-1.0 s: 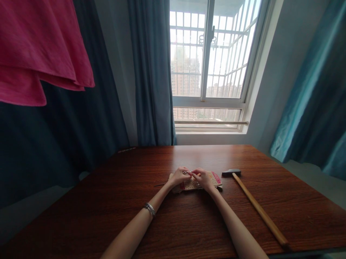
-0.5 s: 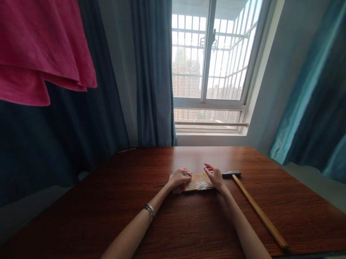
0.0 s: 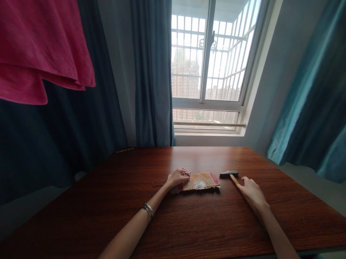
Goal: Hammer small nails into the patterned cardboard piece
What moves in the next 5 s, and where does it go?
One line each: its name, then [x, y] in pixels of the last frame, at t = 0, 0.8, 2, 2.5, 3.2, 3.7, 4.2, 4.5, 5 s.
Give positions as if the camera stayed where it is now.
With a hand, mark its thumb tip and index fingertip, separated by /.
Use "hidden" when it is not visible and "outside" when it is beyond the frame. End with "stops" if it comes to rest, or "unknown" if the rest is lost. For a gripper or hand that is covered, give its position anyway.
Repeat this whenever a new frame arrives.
hammer with wooden handle: [251, 202] [240, 189] [215, 188] stops
right hand: [240, 186]/[244, 184] [229, 175]/[228, 179] [200, 173]/[203, 177] stops

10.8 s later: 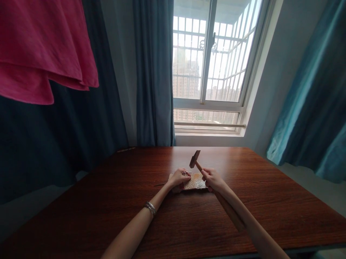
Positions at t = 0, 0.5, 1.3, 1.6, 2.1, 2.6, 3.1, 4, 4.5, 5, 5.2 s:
hammer with wooden handle: [214, 189] [213, 191] [215, 187] [214, 188] [213, 189] [213, 192] [226, 192] [251, 200] stops
left hand: [190, 178]/[190, 178] [190, 178]/[190, 178] [190, 178]/[190, 178] [190, 178]/[190, 178] [191, 178]/[190, 178] [191, 178]/[190, 179] [190, 178]/[190, 178] [179, 164]/[181, 162] [161, 184]/[161, 184] unknown
right hand: [200, 173]/[199, 177] [199, 174]/[198, 178] [200, 171]/[197, 174] [200, 171]/[197, 165] [199, 171]/[197, 165] [200, 174]/[197, 167] [216, 175]/[214, 169] [239, 185]/[240, 185] [238, 185]/[241, 187] [237, 187]/[243, 188] [239, 187]/[245, 186]

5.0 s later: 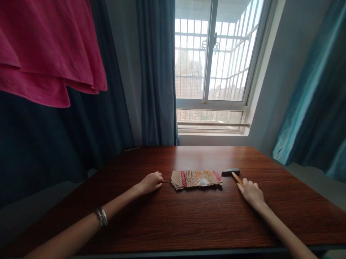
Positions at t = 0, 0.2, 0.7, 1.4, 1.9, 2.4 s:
small metal nail: [163, 181] [164, 181] [188, 188] [193, 195] [199, 172] [195, 172]
right hand: [240, 184]/[245, 186] [241, 184]/[247, 184] [201, 198]/[198, 197] [195, 199]/[192, 198] [200, 170]/[199, 170] [197, 170]/[195, 170]

